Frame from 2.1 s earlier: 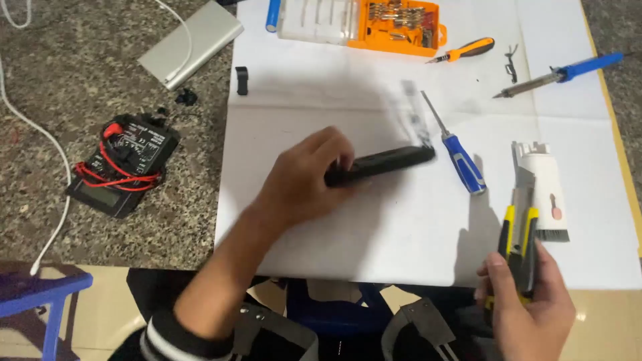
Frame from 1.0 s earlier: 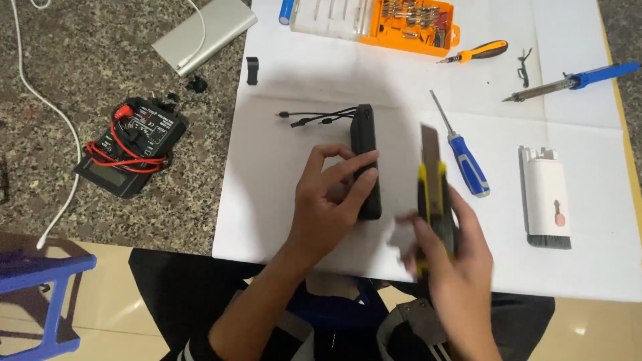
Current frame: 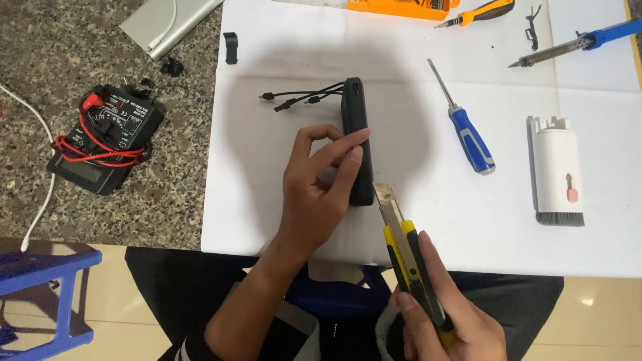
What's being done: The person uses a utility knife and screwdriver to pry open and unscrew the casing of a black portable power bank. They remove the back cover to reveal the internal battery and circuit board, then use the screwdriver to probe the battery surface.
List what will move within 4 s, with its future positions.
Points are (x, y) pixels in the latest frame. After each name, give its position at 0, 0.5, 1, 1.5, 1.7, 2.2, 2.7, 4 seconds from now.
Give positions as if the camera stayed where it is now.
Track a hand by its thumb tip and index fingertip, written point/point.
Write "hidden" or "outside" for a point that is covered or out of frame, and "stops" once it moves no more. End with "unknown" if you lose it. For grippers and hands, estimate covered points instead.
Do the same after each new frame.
yellow and black utility knife: (411, 266) (409, 259) (402, 229) (397, 208) (394, 202) (395, 207) (392, 213) (396, 251)
left hand: (354, 153)/(365, 132) (357, 155)/(364, 134) (359, 157)/(363, 127) (357, 155)/(353, 118) (358, 154)/(354, 118) (359, 154)/(355, 117) (360, 152)/(357, 116) (360, 151)/(361, 119)
right hand: (408, 297)/(424, 235) (409, 291)/(418, 224) (399, 268)/(415, 196) (393, 251)/(406, 175) (392, 247)/(403, 175) (392, 249)/(406, 185) (382, 257)/(401, 193) (395, 295)/(406, 237)

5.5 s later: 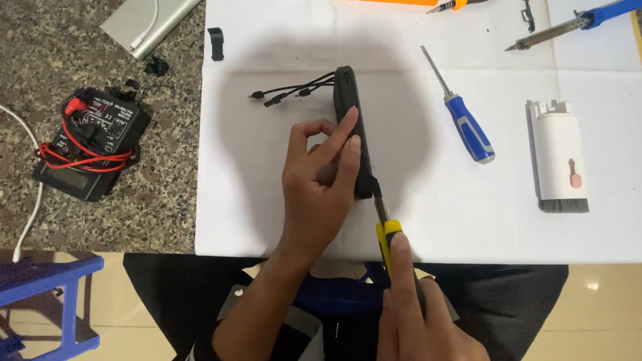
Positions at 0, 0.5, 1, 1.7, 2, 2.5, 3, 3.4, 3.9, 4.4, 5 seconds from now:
black power bank with built-in cables: (354, 132) (352, 132) (353, 131) (352, 130) (352, 127) (365, 134) (376, 144) (364, 141) (365, 142) (355, 143) (347, 138)
yellow and black utility knife: (391, 251) (389, 256) (390, 259) (481, 238) (461, 154) (470, 171) stops
orange and black precision screwdriver: (454, 4) (454, 4) (454, 4) (454, 4) (454, 4) (454, 4) outside outside hidden hidden hidden
blue and grey screwdriver: (460, 112) (460, 112) (460, 112) (460, 112) (460, 112) (491, 82) (371, 41) stops
left hand: (352, 144)/(351, 113) (351, 144)/(350, 112) (352, 144)/(351, 112) (349, 143)/(350, 110) (374, 159)/(357, 114) (353, 157)/(349, 111) (357, 172)/(363, 133) (351, 162)/(345, 127) (350, 162)/(353, 136) (339, 145)/(348, 134) (340, 149)/(331, 118)
right hand: (385, 297)/(398, 242) (386, 299)/(400, 245) (390, 277)/(401, 247) (449, 243)/(482, 180) (448, 172)/(463, 160) (479, 134)/(505, 106) (495, 26)/outside outside outside/(591, 12) outside/(492, 82) (516, 40)/(467, 105)

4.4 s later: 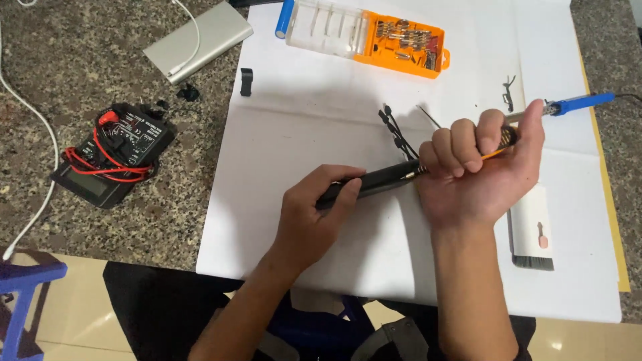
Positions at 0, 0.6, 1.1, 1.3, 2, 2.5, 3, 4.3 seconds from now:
black power bank with built-in cables: (368, 185) (361, 180) stops
orange and black precision screwdriver: (481, 152) (450, 144) (431, 162) (425, 165) (425, 138) (438, 167) (431, 160) (491, 142)
left hand: (354, 184)/(363, 176) (354, 188)/(349, 161) (350, 183)/(352, 171) stops
right hand: (537, 104)/(485, 154) (506, 129)/(466, 168) (495, 151)/(454, 181) (484, 155)/(449, 184) (461, 104)/(445, 146) (499, 150)/(458, 180) (467, 133)/(447, 172) (560, 110)/(515, 149)

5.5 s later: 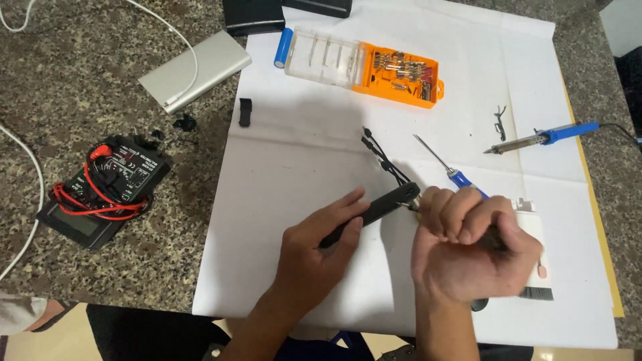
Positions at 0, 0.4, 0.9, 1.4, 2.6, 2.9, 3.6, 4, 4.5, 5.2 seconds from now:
black power bank with built-in cables: (369, 215) (367, 215) (364, 213) (362, 216) (322, 212) (364, 234) (417, 254) (436, 263) (432, 267) (392, 264)
orange and black precision screwdriver: (466, 228) (458, 229) (445, 223) (441, 201) (379, 252) (379, 252) (379, 252) (302, 252) (280, 189) (311, 136)
left hand: (357, 223)/(366, 206) (354, 225)/(362, 203) (351, 224)/(361, 206) (351, 225)/(359, 207) (305, 210)/(300, 178) (327, 232)/(340, 228) (322, 244)/(362, 240) (308, 261)/(307, 253) (301, 189)/(314, 166) (336, 120)/(330, 129)
right hand: (505, 223)/(473, 244) (496, 221)/(467, 245) (486, 211)/(459, 235) (464, 171)/(450, 206) (357, 256)/(409, 196) (356, 269)/(392, 197) (437, 250)/(419, 192) (472, 266)/(429, 192) (457, 263)/(423, 199) (412, 243)/(388, 212)

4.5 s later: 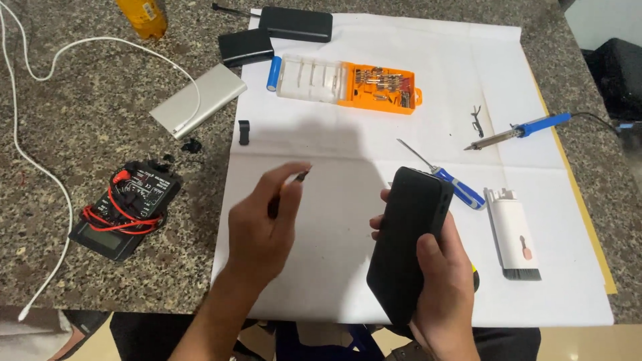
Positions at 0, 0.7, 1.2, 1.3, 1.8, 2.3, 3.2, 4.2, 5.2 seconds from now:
black power bank with built-in cables: (409, 246) (384, 252) (395, 250) (396, 250) (386, 214) (351, 155) (339, 137) (342, 138) (342, 144)
yellow and black utility knife: (475, 275) (475, 275) (475, 275) (475, 275) (475, 275) (425, 222) (410, 184) (416, 174) (432, 182)
orange and black precision screwdriver: (281, 195) (306, 148) (328, 115) (334, 106) (342, 135) (342, 135) (342, 135) hidden hidden
left hand: (295, 190)/(306, 170) (324, 131)/(321, 140) (344, 105)/(337, 114) (344, 105)/(348, 93) (393, 193)/(384, 161) (357, 174)/(357, 140) (328, 113)/(357, 116) (330, 112)/(358, 118) (331, 112)/(361, 123)
right hand: (423, 235)/(402, 191) (397, 231)/(378, 208) (423, 229)/(385, 210) (429, 227)/(384, 208) (416, 205)/(399, 198) (417, 234)/(437, 217) (402, 200)/(426, 164) (435, 178)/(436, 157) (428, 210)/(434, 171)

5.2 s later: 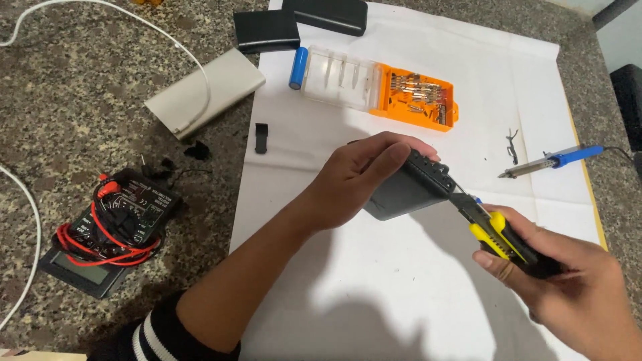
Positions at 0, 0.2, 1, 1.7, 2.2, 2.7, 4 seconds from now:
yellow and black utility knife: (506, 238) (504, 238) (505, 229) (493, 213) (500, 206) (472, 193) (521, 204)
left hand: (404, 147)/(431, 160) (404, 146)/(431, 161) (397, 142)/(433, 150) (397, 145)/(431, 153) (401, 146)/(435, 154) (392, 142)/(431, 147) (420, 193)/(431, 157)
right hand: (483, 259)/(490, 213) (482, 261)/(489, 212) (496, 238)/(497, 190) (491, 217)/(487, 172) (491, 226)/(481, 178) (481, 207)/(468, 159) (525, 217)/(499, 166)

